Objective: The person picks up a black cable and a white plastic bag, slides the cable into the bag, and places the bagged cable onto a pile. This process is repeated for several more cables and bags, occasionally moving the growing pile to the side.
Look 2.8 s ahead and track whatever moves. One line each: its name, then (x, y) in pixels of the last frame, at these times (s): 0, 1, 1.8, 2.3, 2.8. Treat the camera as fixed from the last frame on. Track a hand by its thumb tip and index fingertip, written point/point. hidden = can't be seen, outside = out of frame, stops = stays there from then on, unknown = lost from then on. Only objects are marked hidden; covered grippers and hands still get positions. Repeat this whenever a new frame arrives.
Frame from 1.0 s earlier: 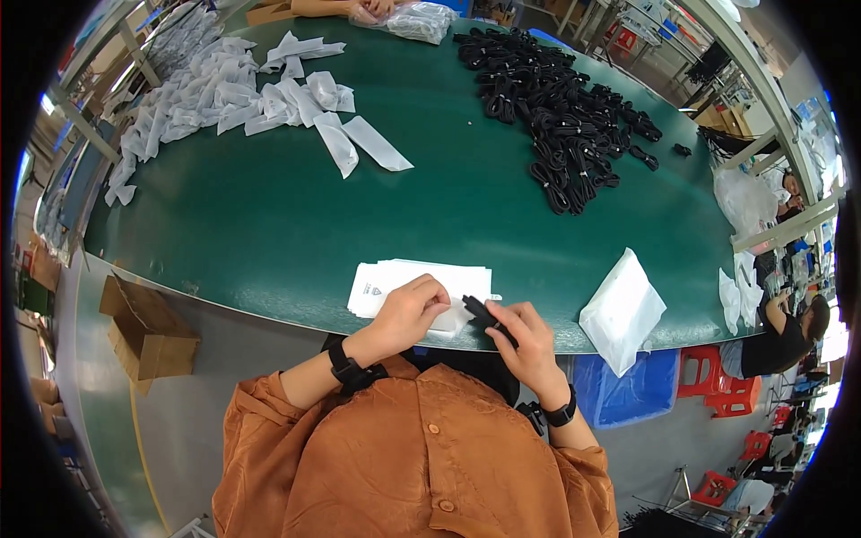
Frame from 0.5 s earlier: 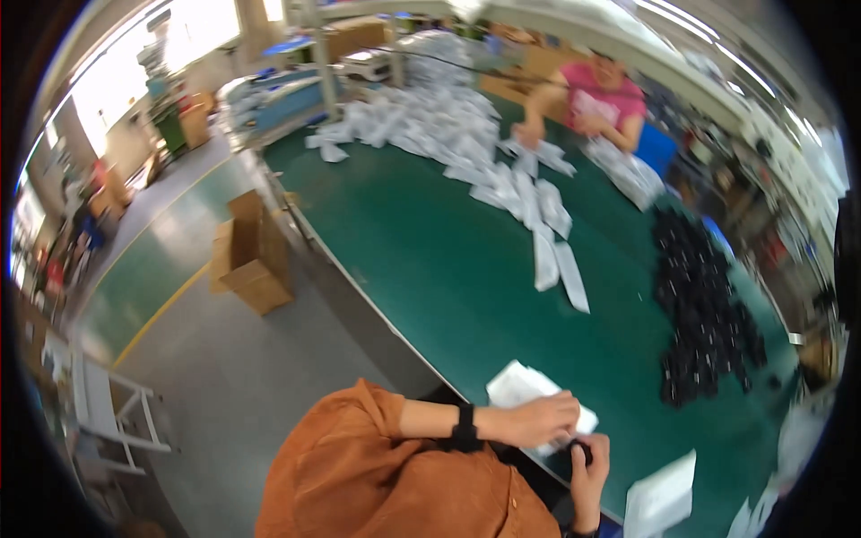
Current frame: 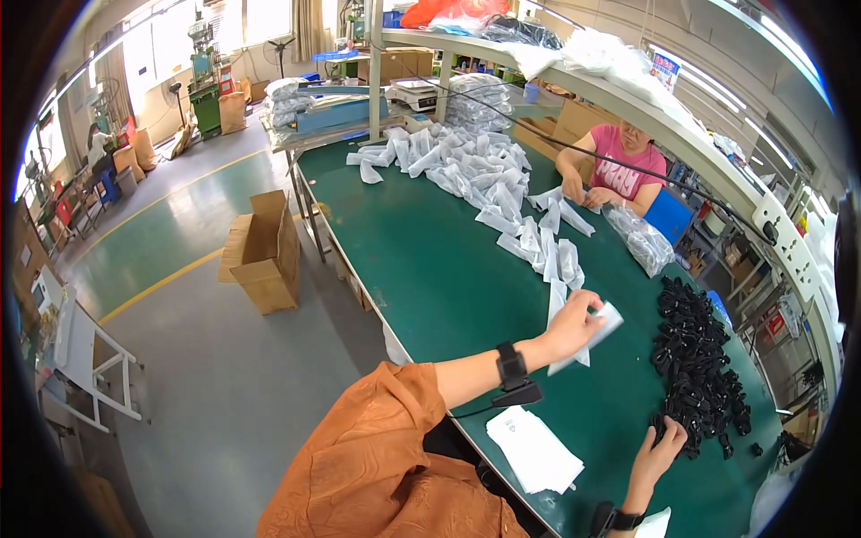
white plastic bag: (592, 332) (562, 295) (562, 295) (562, 295) hidden
coiled black cable: hidden (614, 450) (535, 492) (557, 473) (599, 334)
white plastic bag: (534, 449) (536, 441) (528, 468) (548, 457) (595, 335)
left hand: (607, 341)/(605, 331) (539, 476)/(543, 471) (531, 465)/(536, 462) (552, 451)/(554, 446) (599, 312)/(600, 318)
right hand: (654, 432)/(671, 418) (610, 461)/(617, 455) (547, 495)/(544, 489) (547, 477)/(562, 462) (613, 472)/(634, 460)

